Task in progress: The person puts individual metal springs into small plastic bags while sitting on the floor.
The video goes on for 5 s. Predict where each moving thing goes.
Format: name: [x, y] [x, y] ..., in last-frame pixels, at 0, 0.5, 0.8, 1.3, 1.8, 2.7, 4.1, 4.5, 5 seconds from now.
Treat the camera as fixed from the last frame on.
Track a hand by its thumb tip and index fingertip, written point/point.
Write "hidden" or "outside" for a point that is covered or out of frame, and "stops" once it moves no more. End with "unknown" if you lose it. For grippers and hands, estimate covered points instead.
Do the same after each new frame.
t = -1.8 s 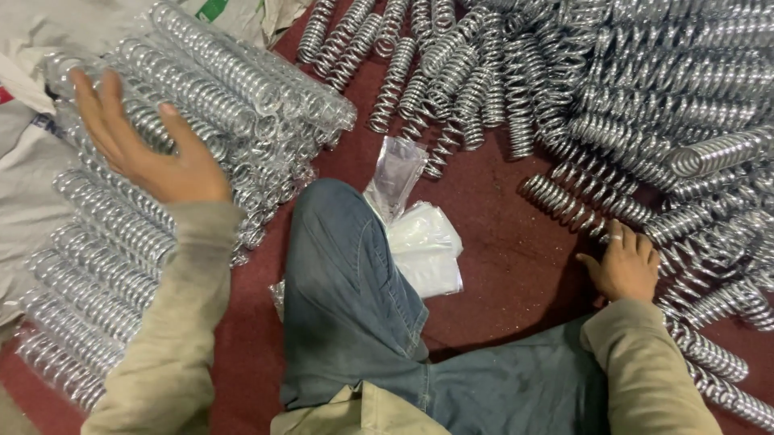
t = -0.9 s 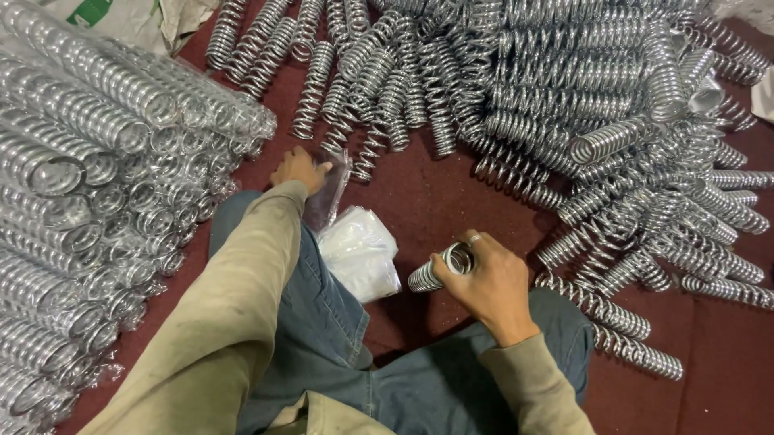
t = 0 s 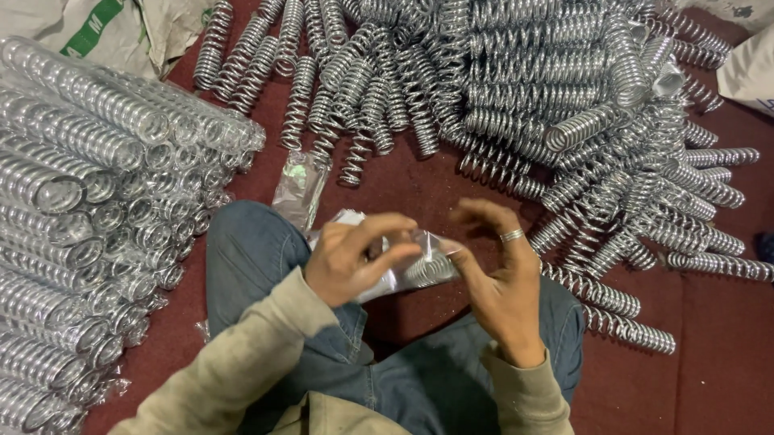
chrome coil spring: [429, 268] [429, 268] [429, 268] [429, 268] [438, 279] [412, 305] outside [42, 135] [42, 135]
chrome coil spring: [357, 157] [357, 157] [357, 157] [357, 157] [357, 157] [357, 157] [357, 157] [348, 161] [403, 230]
clear plastic bag: [405, 266] [436, 382] [388, 361] [444, 311] [438, 258] [421, 302] outside [42, 135] [42, 135]
left hand: [417, 252]/[414, 221] [441, 327]/[437, 327] [413, 287]/[417, 307] [430, 254]/[434, 263] [410, 266]/[407, 273] [426, 314]/[421, 266] [15, 148]/outside [367, 205]/[350, 160] [364, 175]/[365, 181]
right hand: [438, 244]/[462, 201] [468, 319]/[465, 329] [443, 325]/[439, 331] [456, 265]/[450, 266] [431, 281]/[449, 261] [442, 279]/[436, 272] [446, 333]/[454, 310] [422, 336]/[419, 319] [382, 238]/[409, 217]

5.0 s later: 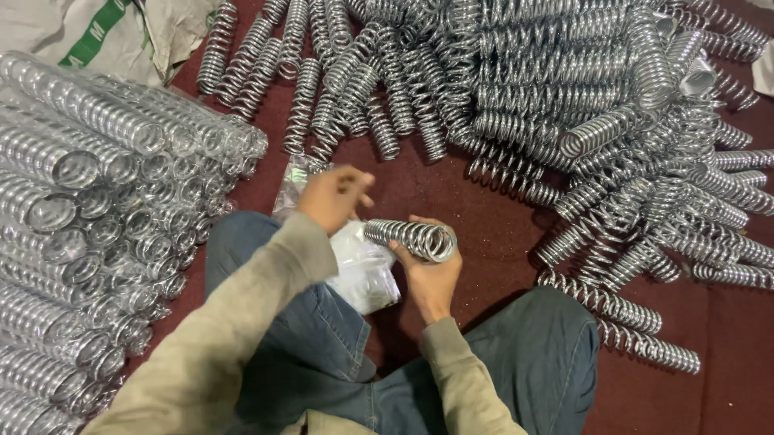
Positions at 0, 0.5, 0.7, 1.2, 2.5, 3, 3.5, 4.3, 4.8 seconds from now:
chrome coil spring: [409, 238] [427, 261] [425, 259] [425, 259] [425, 259] [427, 293] [412, 256] [409, 336] outside
clear plastic bag: [296, 187] [289, 161] [326, 167] [377, 295] [425, 291] [419, 310] [416, 254] [415, 333] outside
left hand: [369, 178]/[371, 185] [280, 155]/[268, 156] [331, 169]/[310, 172] [356, 289]/[397, 307] [402, 248]/[403, 251] [435, 309]/[423, 260] [429, 309]/[408, 258] [434, 335]/[438, 307] [164, 136]/[131, 77]
right hand: [387, 245]/[416, 223] [399, 276]/[421, 241] [397, 269]/[451, 209] [420, 281]/[418, 280] [426, 267]/[424, 254] [431, 276]/[436, 256] [430, 301]/[429, 263] [441, 321]/[434, 276] [476, 302]/[480, 288]

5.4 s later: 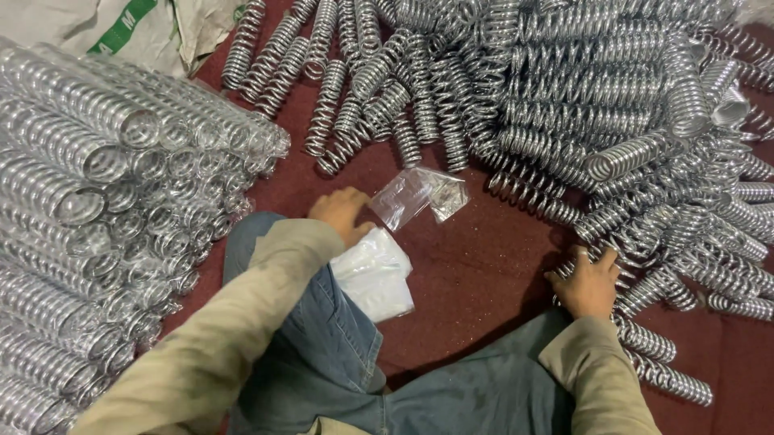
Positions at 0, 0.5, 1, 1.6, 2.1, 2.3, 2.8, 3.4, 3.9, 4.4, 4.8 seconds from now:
chrome coil spring: [587, 262] [551, 234] [466, 275] [472, 271] [472, 271] [472, 271] [472, 271] [472, 271] [467, 276] [465, 256] [482, 327]
clear plastic bag: [417, 197] [422, 182] [401, 219] [452, 325] [461, 404] [442, 392] [458, 329] [502, 310] [473, 276] [466, 252] [477, 325]
left hand: [372, 224]/[369, 203] [401, 210]/[392, 209] [363, 211]/[392, 219] [422, 322]/[442, 322] [492, 369]/[492, 357] [464, 354]/[453, 359] [459, 276]/[461, 286] [442, 255]/[448, 266] [428, 261]/[421, 267] [460, 293]/[436, 260] [475, 338]/[470, 291]
right hand: [550, 278]/[575, 254] [527, 280]/[604, 266] [438, 288]/[458, 267] [471, 314]/[472, 317] [501, 346]/[509, 358] [503, 331]/[503, 363] [498, 289]/[494, 298] [485, 260]/[480, 266] [443, 267]/[449, 248] [435, 314]/[456, 270] [476, 309]/[475, 298]

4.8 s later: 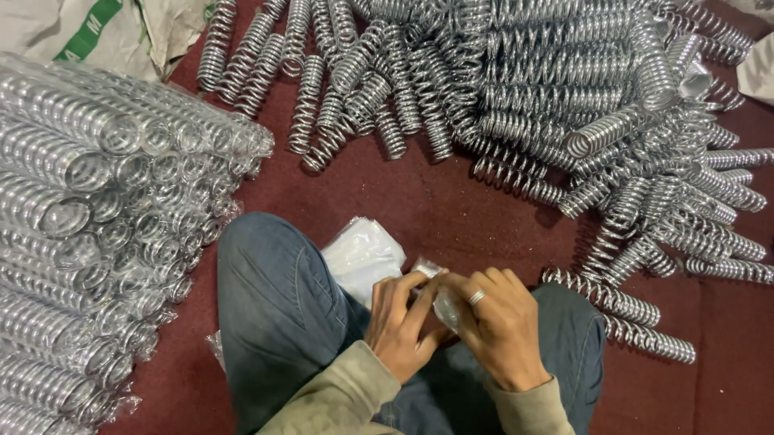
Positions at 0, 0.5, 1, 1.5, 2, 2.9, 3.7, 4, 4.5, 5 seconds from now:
chrome coil spring: [443, 302] [436, 341] outside outside outside stops
chrome coil spring: [602, 296] [602, 296] [584, 282] [592, 284] [439, 259] [428, 257] [432, 274] [432, 274] [428, 273] [427, 288]
clear plastic bag: [443, 302] [438, 340] hidden outside outside stops
clear plastic bag: hidden hidden hidden hidden [362, 243] [361, 233] [427, 382] [401, 351] [429, 292] [427, 290]
left hand: [451, 317]/[443, 272] [470, 374]/[470, 323] [159, 158]/[127, 140] [68, 156]/outside [363, 256]/[350, 215] [337, 227]/[338, 228] [437, 342]/[437, 341] [410, 274]/[415, 293] [405, 262]/[401, 271] [424, 308]/[417, 265]
right hand: [449, 289]/[447, 279] [472, 343]/[446, 297] [526, 274]/[539, 262] [525, 255]/[564, 259] [451, 225]/[454, 232] [448, 259]/[467, 248] [471, 317]/[472, 332] [447, 303]/[445, 307] [427, 276]/[433, 272] [437, 313]/[432, 275]

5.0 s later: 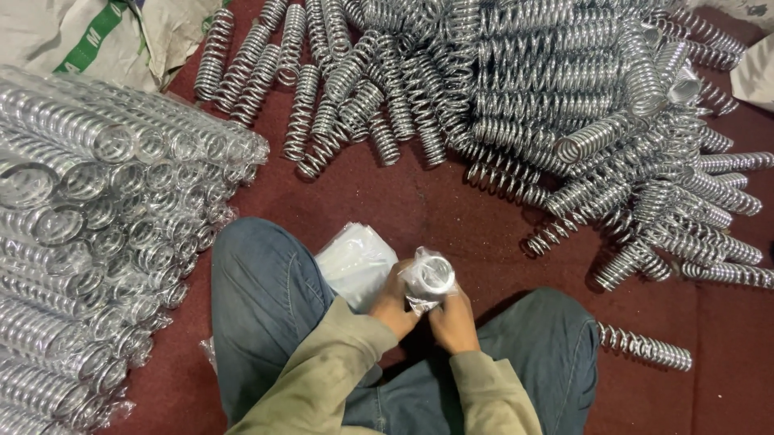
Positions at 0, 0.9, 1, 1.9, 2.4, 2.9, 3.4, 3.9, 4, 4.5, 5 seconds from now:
chrome coil spring: [427, 280] [438, 319] [443, 321] outside [12, 142] stops
chrome coil spring: [560, 228] [560, 228] [560, 228] [560, 228] [546, 231] [504, 266] [502, 239] [429, 277] stops
clear plastic bag: [427, 280] [438, 320] [442, 321] outside [12, 142] stops
clear plastic bag: hidden hidden hidden hidden hidden [359, 246] [379, 210] [389, 288] [404, 290] [388, 392] [396, 369]
left hand: [425, 301]/[417, 259] [466, 314]/[471, 313] [462, 308]/[465, 311] [133, 168]/[64, 108] [294, 250]/[283, 224] [347, 256]/[342, 255] [376, 186]/[382, 178] [410, 275]/[409, 255] [419, 287]/[420, 274] [441, 357]/[441, 338] [409, 294]/[414, 314]
right hand: [437, 308]/[432, 271] [451, 311]/[460, 306] [449, 315]/[452, 308] [479, 312]/[484, 289] [510, 237]/[547, 241] [453, 274]/[471, 240] [499, 221]/[507, 239] [443, 264]/[462, 241] [430, 316]/[459, 261] [454, 328]/[453, 324] [445, 325]/[437, 328]

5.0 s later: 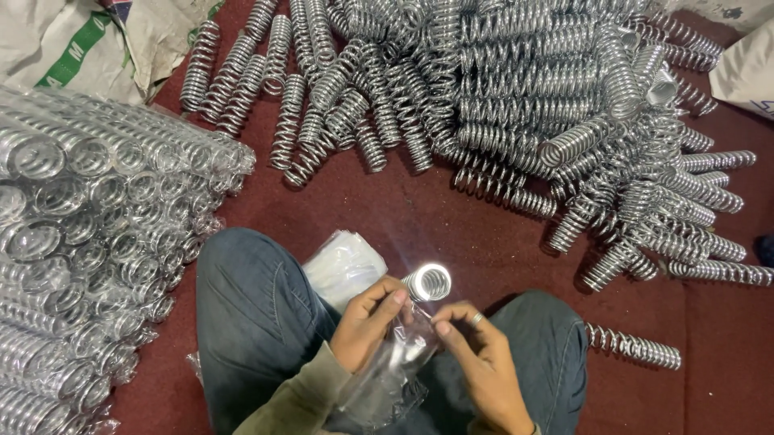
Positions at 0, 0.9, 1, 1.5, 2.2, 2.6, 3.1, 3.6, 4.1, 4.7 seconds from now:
chrome coil spring: [423, 284] [428, 288] [427, 282] [416, 290] [419, 341] [53, 192] outside outside stops
chrome coil spring: [631, 346] [631, 346] [631, 346] [631, 346] [631, 346] [595, 309] [562, 275] [536, 249] [429, 242] [435, 262]
clear plastic bag: [393, 369] [424, 286] [423, 278] [419, 288] [425, 340] [64, 191] outside outside stops
clear plastic bag: hidden hidden hidden hidden hidden hidden hidden [363, 242] [356, 224] [449, 362]
left hand: [404, 293]/[409, 313] [395, 304]/[400, 261] [413, 312]/[406, 276] [434, 359]/[404, 286] [446, 409]/[417, 322] [144, 213]/outside outside [367, 259]/[344, 235] [352, 201]/[363, 189] [454, 318]/[454, 315]
right hand: [440, 323]/[432, 326] [435, 289]/[440, 266] [438, 310]/[428, 283] [433, 318]/[426, 295] [456, 353]/[426, 304] [421, 327]/[407, 281] [606, 283]/[603, 261] [519, 261]/[549, 225] [411, 249]/[444, 214] [480, 304]/[475, 309]

